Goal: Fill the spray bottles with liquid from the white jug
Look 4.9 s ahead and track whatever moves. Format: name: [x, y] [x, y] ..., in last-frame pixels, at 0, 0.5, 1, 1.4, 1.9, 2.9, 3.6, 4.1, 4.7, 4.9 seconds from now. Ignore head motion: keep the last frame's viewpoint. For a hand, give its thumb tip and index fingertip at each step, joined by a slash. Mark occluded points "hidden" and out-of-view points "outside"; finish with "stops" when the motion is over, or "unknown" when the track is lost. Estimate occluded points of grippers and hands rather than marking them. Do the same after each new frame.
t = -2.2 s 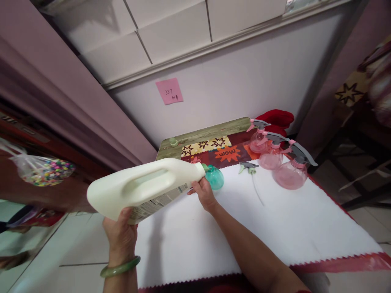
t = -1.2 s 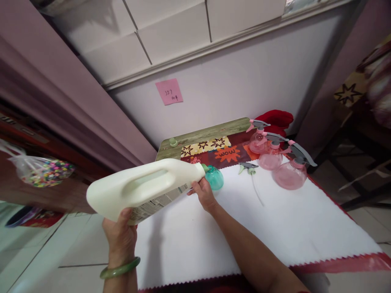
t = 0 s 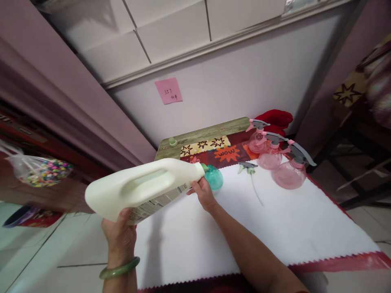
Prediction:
white jug with green spout: [144, 190] [144, 190] [143, 189] [144, 189] [144, 189] [144, 189] [144, 189] [147, 191] [165, 189] [166, 191]
left hand: [131, 202]/[123, 194] [132, 202]/[123, 193] [131, 201]/[122, 191] [131, 202]/[120, 191] [131, 202]/[121, 192] [132, 202]/[122, 193] [132, 202]/[122, 193] [132, 204]/[126, 194] [153, 211]/[158, 204] [158, 214]/[159, 214]
right hand: [190, 182]/[189, 175] [190, 181]/[190, 175] [190, 181]/[190, 175] [190, 181]/[189, 175] [190, 181]/[190, 175] [190, 181]/[190, 175] [190, 182]/[189, 175] [189, 182]/[190, 175] [161, 189]/[171, 164] [155, 189]/[165, 163]

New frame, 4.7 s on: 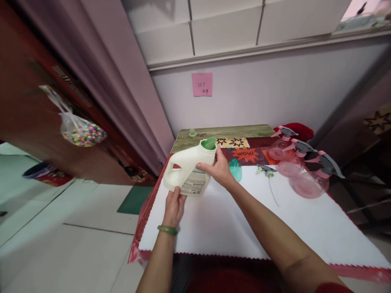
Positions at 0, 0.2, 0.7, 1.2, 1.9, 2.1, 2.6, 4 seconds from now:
white jug with green spout: [190, 170] [193, 171] [197, 171] [193, 168] [195, 168] [193, 167] [194, 168] [178, 168]
grey and pale green spray head with tube: [266, 170] [266, 170] [266, 170] [266, 170] [265, 168] [264, 168] [265, 172] [271, 164]
left hand: [179, 185]/[182, 182] [182, 190]/[179, 192] [184, 168]/[174, 159] [201, 163]/[193, 149] [198, 158]/[184, 151] [199, 159]/[184, 151] [202, 161]/[190, 149] [240, 184]/[224, 165]
right hand: [197, 165]/[206, 147] [190, 165]/[199, 145] [199, 188]/[210, 163] [197, 185]/[206, 168] [272, 171]/[274, 172] [269, 168]/[272, 170] [265, 173]/[273, 176] [273, 162]/[271, 172]

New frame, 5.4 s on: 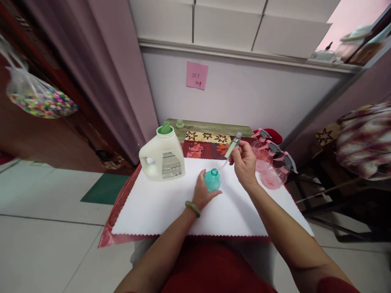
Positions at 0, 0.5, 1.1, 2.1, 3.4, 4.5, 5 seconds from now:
teal spray bottle: [212, 181] [211, 180] [213, 184] [212, 185] [211, 187] [209, 187] [208, 188]
grey and pale green spray head with tube: [234, 144] [220, 159] [226, 162] [229, 162] [227, 165] [224, 162] [224, 162]
left hand: [221, 192]/[206, 170] [219, 190]/[208, 171] [213, 190]/[212, 179] [203, 179]/[210, 180] [203, 177]/[214, 183] [201, 176]/[214, 183] [202, 176]/[216, 188]
right hand: [232, 146]/[233, 145] [219, 162]/[219, 159] [222, 165]/[218, 165] [225, 166]/[220, 165] [221, 169]/[222, 171] [225, 170]/[219, 167] [224, 170]/[217, 168]

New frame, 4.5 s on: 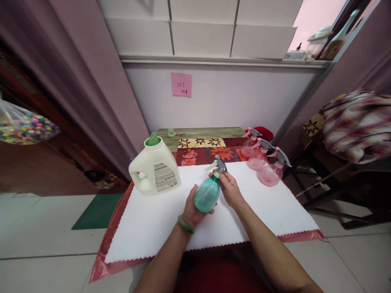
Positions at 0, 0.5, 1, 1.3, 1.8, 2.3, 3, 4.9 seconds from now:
left hand: [197, 184]/[212, 190] [198, 183]/[215, 194] [197, 184]/[212, 189] [197, 184]/[212, 189] [201, 186]/[211, 188] [200, 187]/[210, 187] [201, 188]/[210, 188] [220, 202]/[210, 183]

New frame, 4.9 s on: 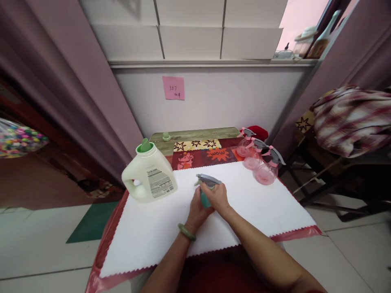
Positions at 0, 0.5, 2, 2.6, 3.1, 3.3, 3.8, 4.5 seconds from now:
teal spray bottle: [206, 197] [209, 194] [209, 194] [224, 162] [231, 152] [232, 151] [232, 151] [233, 154]
grey and pale green spray head with tube: hidden [208, 178] [208, 179] [228, 144] [233, 137] [235, 137] stops
left hand: [217, 205]/[207, 186] [216, 205]/[203, 183] [215, 203]/[203, 184] [217, 205]/[203, 183] [215, 205]/[204, 186] [215, 205]/[204, 186] [215, 205]/[204, 186] [178, 195]/[171, 187]

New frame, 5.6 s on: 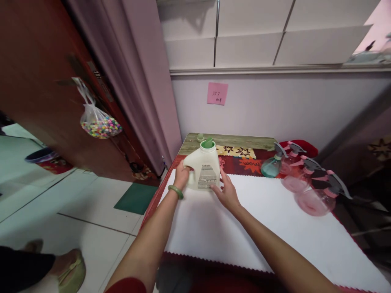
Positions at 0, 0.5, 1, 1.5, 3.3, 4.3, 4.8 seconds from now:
white jug with green spout: [203, 168] [205, 166] [208, 165] [213, 162] stops
left hand: [193, 166]/[192, 162] [192, 166]/[190, 161] [192, 165]/[189, 160] [196, 199]/[186, 191] unknown

